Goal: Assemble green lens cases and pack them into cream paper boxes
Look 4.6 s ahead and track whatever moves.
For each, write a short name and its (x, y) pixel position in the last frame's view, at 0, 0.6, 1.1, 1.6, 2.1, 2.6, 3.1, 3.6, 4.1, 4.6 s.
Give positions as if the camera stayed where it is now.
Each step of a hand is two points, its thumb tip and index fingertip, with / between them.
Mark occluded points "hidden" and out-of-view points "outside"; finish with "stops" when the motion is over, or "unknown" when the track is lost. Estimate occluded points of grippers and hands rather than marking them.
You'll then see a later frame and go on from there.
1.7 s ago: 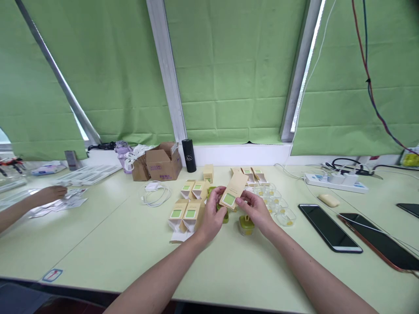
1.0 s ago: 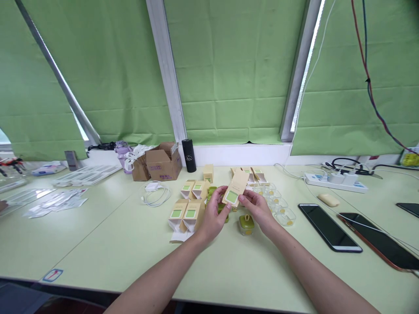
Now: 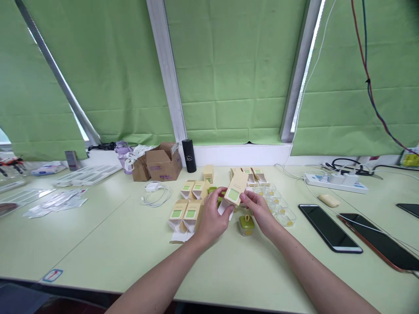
cream paper box with green label: (235, 189) (237, 189) (235, 190) (231, 193) (232, 193) (234, 195) (235, 190) (246, 199) (247, 200) (244, 198)
left hand: (231, 205)/(228, 191) (224, 199)/(228, 190) (230, 203)/(226, 191) (230, 198)/(226, 191) (227, 196)/(223, 190) (228, 197)/(225, 192) (226, 198)/(224, 199) (226, 207)/(233, 205) (226, 206)/(236, 205) (226, 204)/(235, 201)
right hand: (240, 193)/(235, 196) (241, 192)/(238, 196) (241, 192)/(238, 196) (237, 196)/(238, 193) (236, 198)/(234, 193) (238, 198)/(234, 195) (238, 197)/(236, 194) (244, 195)/(244, 186) (250, 190)/(244, 184) (242, 195)/(242, 192)

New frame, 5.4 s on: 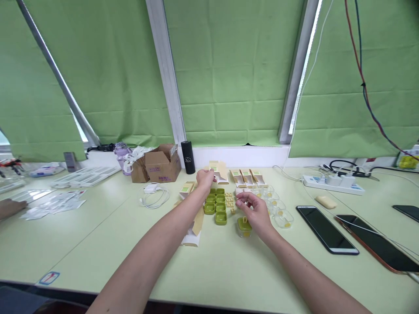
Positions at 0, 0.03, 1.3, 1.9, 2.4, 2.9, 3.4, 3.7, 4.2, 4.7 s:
cream paper box with green label: (218, 172) (218, 172) hidden (228, 177) stops
green lens case lid: (244, 224) (244, 224) (244, 224) (244, 224) (244, 224) (246, 224) (238, 194) (238, 195) (238, 199) (240, 199)
clear lens case body: (244, 233) (244, 233) (244, 233) (244, 233) (244, 233) (246, 232) (240, 202) (239, 203) (241, 205) (242, 207)
small yellow ring handle: (245, 221) (245, 221) (245, 221) (245, 221) (245, 221) (245, 219) (236, 188) (235, 190) hidden hidden
right hand: (236, 200)/(236, 198) (236, 200)/(236, 198) (237, 200)/(235, 199) (237, 200)/(235, 199) (251, 191)/(249, 188) (250, 194)/(246, 193) (246, 196)/(244, 190) (241, 201)/(239, 193) (246, 198)/(238, 200) (248, 196)/(238, 201)

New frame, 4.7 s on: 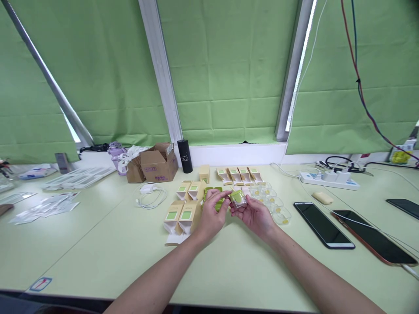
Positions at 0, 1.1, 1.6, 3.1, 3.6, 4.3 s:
green lens case lid: (237, 197) (232, 199) (231, 200) (215, 191) (209, 188) (210, 188)
clear lens case body: (239, 205) (238, 203) (238, 204) (234, 203) (242, 199) (267, 214)
small yellow ring handle: hidden (226, 194) (225, 197) (209, 189) hidden hidden
left hand: (228, 198)/(232, 193) (228, 196)/(227, 192) (226, 196)/(226, 199) (213, 185)/(210, 190) (208, 187)/(207, 189) (208, 189)/(207, 190)
right hand: (245, 194)/(235, 199) (235, 205)/(240, 189) (233, 207)/(237, 191) (232, 209)/(233, 192) (244, 206)/(239, 189) (278, 221)/(264, 208)

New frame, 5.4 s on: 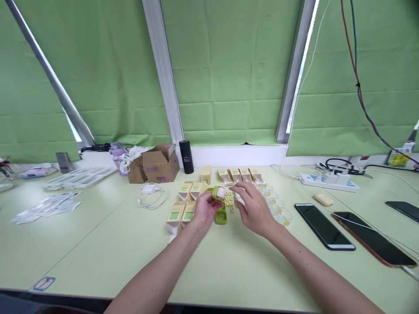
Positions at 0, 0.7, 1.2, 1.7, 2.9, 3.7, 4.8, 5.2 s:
green lens case lid: (215, 193) (229, 199) (234, 198) (235, 197) (230, 201) stops
small white bottle insert: (221, 192) (234, 198) (240, 198) (241, 198) (236, 201) (235, 201) (233, 200) (236, 198)
left hand: (216, 194)/(216, 193) (224, 192)/(225, 202) (221, 190)/(217, 196) (226, 216)/(230, 200) (232, 199)/(233, 194) (231, 200)/(233, 193) (228, 199)/(235, 194) (233, 204)/(234, 193)
right hand: (240, 200)/(229, 190) (236, 203)/(230, 192) (238, 199)/(239, 195) (238, 200)/(242, 194) (232, 206)/(237, 194) (237, 205)/(231, 194) (235, 203)/(229, 195) (236, 203)/(233, 194)

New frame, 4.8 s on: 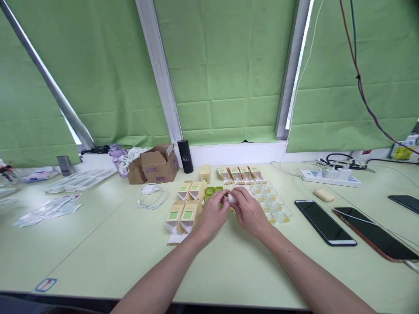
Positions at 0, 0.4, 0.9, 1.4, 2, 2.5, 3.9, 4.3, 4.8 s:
green lens case lid: (226, 198) (229, 197) (228, 196) (227, 195) (221, 189) (222, 189) (222, 190) (222, 189) (227, 193)
small white bottle insert: (232, 199) (235, 197) (236, 196) (238, 191) (245, 187) (247, 187) (241, 208) stops
left hand: (226, 198)/(234, 192) (231, 203)/(233, 192) (231, 199)/(231, 190) (227, 195)/(226, 188) (219, 192)/(216, 181) (219, 193)/(217, 182) (220, 193)/(218, 182) (221, 194)/(218, 182) (228, 200)/(222, 187)
right hand: (234, 202)/(227, 193) (234, 202)/(231, 192) (234, 197)/(232, 193) (241, 190)/(237, 189) (250, 185)/(242, 187) (246, 188)/(246, 182) (250, 211)/(241, 210) (250, 212)/(239, 202) (236, 204)/(236, 192)

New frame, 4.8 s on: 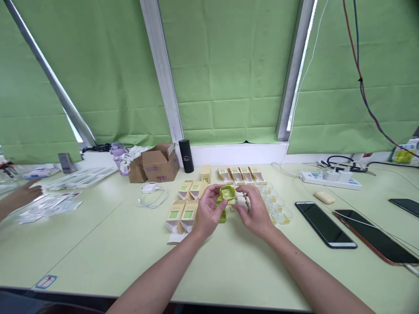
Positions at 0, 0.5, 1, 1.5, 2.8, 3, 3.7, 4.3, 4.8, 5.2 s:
green lens case lid: (228, 193) (234, 198) (236, 198) (237, 197) (236, 199) (235, 199) (234, 201) (235, 201) (235, 197) (234, 197)
left hand: (229, 200)/(223, 187) (237, 206)/(226, 196) (236, 203)/(230, 196) (232, 201)/(229, 194) (231, 200)/(231, 197) (229, 200)/(230, 199) (228, 201)/(229, 201) (229, 202)/(229, 202) (230, 202)/(229, 195) (230, 204)/(230, 191)

